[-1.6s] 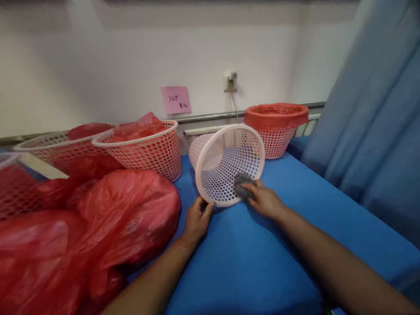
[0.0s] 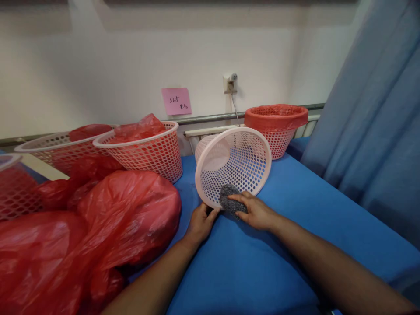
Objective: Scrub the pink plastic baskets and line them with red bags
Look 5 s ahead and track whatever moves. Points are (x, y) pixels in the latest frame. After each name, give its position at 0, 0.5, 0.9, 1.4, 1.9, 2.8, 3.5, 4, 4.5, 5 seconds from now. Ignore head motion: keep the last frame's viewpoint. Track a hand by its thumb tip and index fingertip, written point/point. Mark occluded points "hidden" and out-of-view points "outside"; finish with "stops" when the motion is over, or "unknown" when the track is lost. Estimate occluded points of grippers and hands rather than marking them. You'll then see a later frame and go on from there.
gray scrubbing cloth: (230, 199) (228, 207) (249, 186) (257, 177) (256, 179) (229, 207) (247, 183) (235, 195) (230, 202) (229, 204)
left hand: (219, 207)/(219, 203) (214, 202)/(214, 199) (213, 201)/(212, 204) (214, 202)/(213, 204) (210, 200)/(211, 201) (211, 202)/(211, 205) (213, 201)/(213, 199) (207, 199)/(207, 201) (216, 202)/(216, 199) (213, 201)/(211, 203)
right hand: (238, 213)/(228, 196) (233, 219)/(223, 201) (252, 198)/(247, 184) (260, 189)/(254, 177) (261, 190)/(255, 178) (234, 218)/(225, 200) (252, 198)/(244, 183) (242, 208)/(233, 192) (236, 212)/(228, 195) (234, 215)/(225, 199)

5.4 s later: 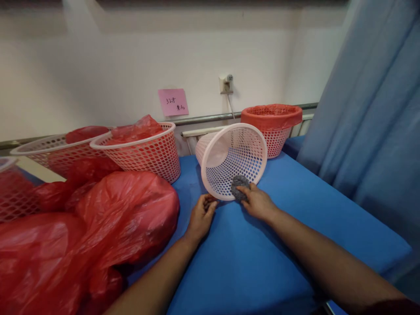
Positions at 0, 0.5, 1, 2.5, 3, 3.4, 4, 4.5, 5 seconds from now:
gray scrubbing cloth: (240, 186) (255, 176) (255, 175) (228, 202) (238, 190) (255, 174) (258, 171) (242, 192) (243, 203)
right hand: (243, 201)/(237, 187) (258, 188)/(252, 178) (259, 187)/(253, 176) (230, 211)/(223, 195) (241, 202)/(235, 188) (258, 186)/(253, 175) (261, 183)/(257, 170) (248, 202)/(240, 190) (250, 209)/(242, 197)

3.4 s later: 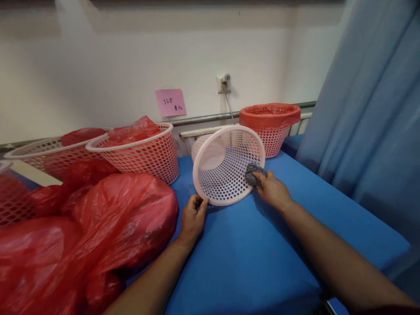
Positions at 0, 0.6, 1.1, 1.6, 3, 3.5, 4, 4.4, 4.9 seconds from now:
pink plastic basket: (228, 164) (228, 165) (229, 165) (228, 165) hidden (221, 171) (219, 166) (216, 163) (223, 164)
gray scrubbing cloth: (254, 174) (257, 171) (241, 193) (243, 203) (192, 188) (217, 137) (224, 156) (229, 169) (223, 209)
right hand: (258, 187)/(252, 175) (260, 183)/(256, 170) (248, 203)/(240, 191) (250, 209)/(242, 197) (208, 200)/(192, 187) (229, 154)/(221, 135) unknown

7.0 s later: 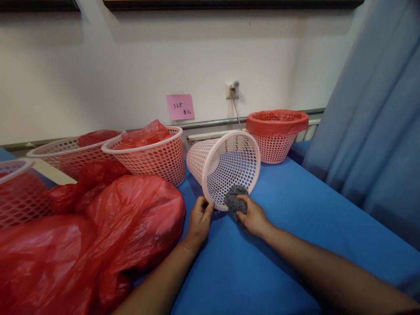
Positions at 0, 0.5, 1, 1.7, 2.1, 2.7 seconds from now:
pink plastic basket: (224, 168) (228, 166) (230, 171) (230, 171) (234, 163) (225, 168)
gray scrubbing cloth: (236, 199) (209, 202) (256, 176) (225, 202) (188, 180) (246, 200)
left hand: (213, 200)/(213, 203) (215, 208)/(214, 206) (206, 200)/(207, 209) (202, 200)/(203, 208) (208, 201)/(207, 197) (211, 200)/(213, 204)
right hand: (239, 211)/(237, 197) (217, 219)/(207, 202) (261, 179)/(258, 170) (234, 220)/(221, 208) (202, 196)/(185, 189) (249, 206)/(247, 195)

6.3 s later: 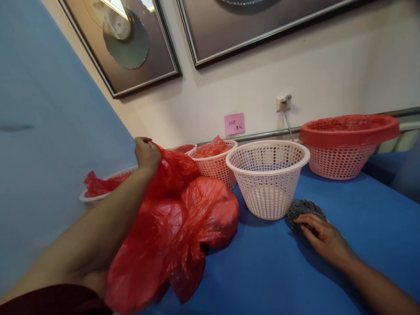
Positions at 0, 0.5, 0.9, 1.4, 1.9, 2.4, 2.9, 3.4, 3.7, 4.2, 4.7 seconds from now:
red plastic bag: (169, 171) (153, 150) (139, 155) (251, 211) (262, 219) (303, 239) (297, 239) (293, 229) (290, 222) (284, 217) (302, 258)
left hand: (149, 145)/(150, 141) (143, 112)/(146, 115) (105, 105)/(102, 102) (214, 178)/(213, 169) (197, 178)/(195, 171) (292, 251)/(285, 212) (256, 217)/(252, 215) (245, 213)/(245, 214) (295, 256)/(280, 220) (217, 225)/(218, 221) (238, 223)/(239, 218)
right hand: (301, 227)/(294, 225) (301, 228)/(293, 226) (300, 227)/(293, 225) (257, 242)/(266, 211) (281, 234)/(273, 231) (318, 241)/(304, 229) (345, 215)/(344, 214) unknown

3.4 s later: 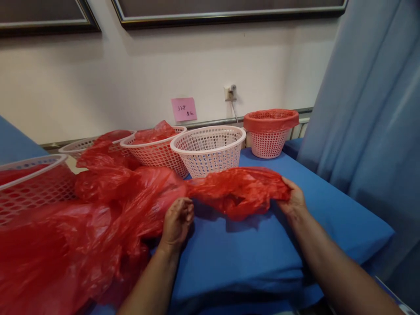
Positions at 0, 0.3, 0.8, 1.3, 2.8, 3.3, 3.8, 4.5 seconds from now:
red plastic bag: (233, 205) (231, 200) (226, 196) (244, 228) (240, 205) (236, 202) (217, 194) (238, 189)
left hand: (188, 201)/(190, 202) (233, 226)/(222, 199) (154, 220)/(155, 216) (178, 211)/(180, 207) (188, 198)/(187, 197) unknown

